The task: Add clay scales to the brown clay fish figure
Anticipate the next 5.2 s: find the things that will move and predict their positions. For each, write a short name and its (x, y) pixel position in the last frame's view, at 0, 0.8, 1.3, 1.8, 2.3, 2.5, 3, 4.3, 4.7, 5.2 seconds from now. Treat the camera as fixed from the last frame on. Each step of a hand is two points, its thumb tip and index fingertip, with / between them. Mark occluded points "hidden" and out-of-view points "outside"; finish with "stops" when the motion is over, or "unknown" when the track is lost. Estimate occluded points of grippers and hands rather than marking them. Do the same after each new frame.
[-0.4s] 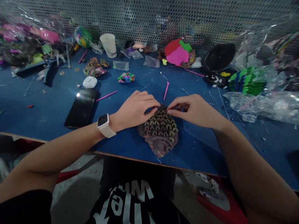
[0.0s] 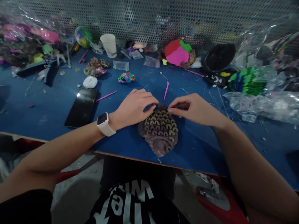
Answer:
left hand: (155, 105)/(158, 105) (150, 102)/(154, 103) (141, 104)/(146, 104) (155, 105)/(164, 94) (165, 110)/(166, 93) (164, 109)/(167, 97) (150, 102)/(151, 102) (145, 99)/(146, 101) (155, 102)/(157, 99) (157, 106)/(161, 102)
right hand: (167, 111)/(168, 113) (165, 112)/(168, 114) (166, 112)/(168, 115) (165, 104)/(160, 105) (165, 106)/(160, 106) (166, 105)/(163, 107) (180, 89)/(175, 95) (165, 101)/(165, 105) (167, 100)/(162, 100) (161, 107)/(163, 102)

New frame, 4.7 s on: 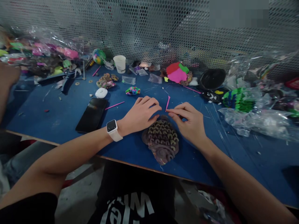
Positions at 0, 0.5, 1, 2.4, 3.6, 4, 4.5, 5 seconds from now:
left hand: (158, 113)/(160, 111) (160, 117)/(164, 114) (161, 117)/(164, 114) (165, 120)/(165, 119) (165, 119)/(167, 116) (165, 120)/(166, 118) (164, 119)/(166, 117) (163, 117)/(166, 115)
right hand: (169, 112)/(165, 112) (164, 118)/(166, 114) (166, 117)/(175, 120) (164, 121)/(175, 118) (162, 125)/(166, 120) (163, 123)/(166, 120) (163, 122)/(166, 119) (166, 118)/(169, 117)

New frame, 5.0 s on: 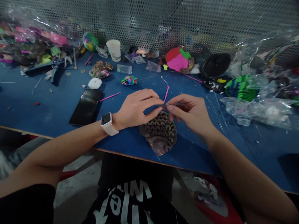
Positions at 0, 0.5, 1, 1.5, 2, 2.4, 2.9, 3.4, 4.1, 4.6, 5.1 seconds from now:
left hand: (160, 107)/(163, 105) (157, 105)/(162, 104) (157, 104)/(160, 103) (156, 105)/(160, 104) (156, 105)/(160, 105) (156, 106)/(159, 105) (141, 103)/(144, 101) (165, 111)/(169, 95) (168, 114)/(167, 99) (167, 110)/(167, 101) (154, 101)/(157, 103)
right hand: (163, 108)/(167, 107) (172, 117)/(169, 118) (173, 118)/(169, 120) (175, 117)/(170, 120) (175, 118)/(170, 120) (175, 118)/(170, 121) (171, 108)/(167, 109) (165, 110)/(158, 108) (164, 111)/(161, 110) (168, 106)/(167, 108) (170, 100)/(168, 101)

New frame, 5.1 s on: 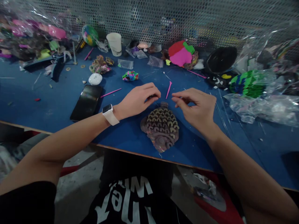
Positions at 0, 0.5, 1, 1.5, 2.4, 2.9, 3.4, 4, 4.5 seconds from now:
left hand: (155, 97)/(159, 99) (166, 103)/(166, 93) (166, 102)/(165, 96) (150, 99)/(153, 100) (150, 101)/(152, 99) (155, 101)/(158, 99) (160, 104)/(165, 100) (165, 111)/(166, 105) (166, 108)/(166, 104)
right hand: (172, 96)/(171, 97) (166, 102)/(163, 102) (179, 94)/(175, 96) (174, 94)/(172, 97) (171, 98)/(166, 98) (170, 100)/(169, 103) (164, 107)/(168, 105) (168, 107)/(168, 106) (165, 110)/(168, 107)

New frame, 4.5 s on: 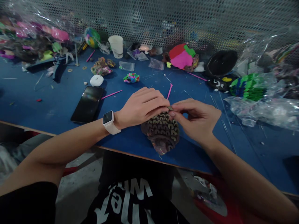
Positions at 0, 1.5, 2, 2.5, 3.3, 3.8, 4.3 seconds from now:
left hand: (168, 111)/(167, 107) (172, 114)/(169, 111) (175, 115)/(170, 110) (174, 106)/(163, 114) (167, 110)/(168, 107) stops
right hand: (166, 112)/(169, 110) (172, 109)/(166, 112) (171, 109)/(167, 110) (170, 108)/(167, 108) (164, 108)/(165, 111) (171, 107)/(166, 114) (166, 111)/(164, 113)

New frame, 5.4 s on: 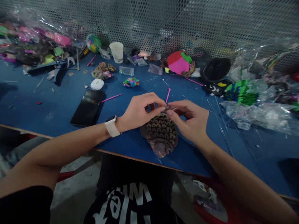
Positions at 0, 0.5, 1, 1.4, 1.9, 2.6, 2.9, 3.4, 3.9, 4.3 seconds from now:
left hand: (166, 108)/(166, 108) (168, 107)/(167, 108) (170, 108)/(165, 109) (169, 108)/(165, 110) (160, 105)/(161, 107) (167, 121)/(163, 114) (174, 124)/(166, 116) (174, 109)/(164, 116) (172, 110)/(163, 115) (169, 113)/(163, 116)

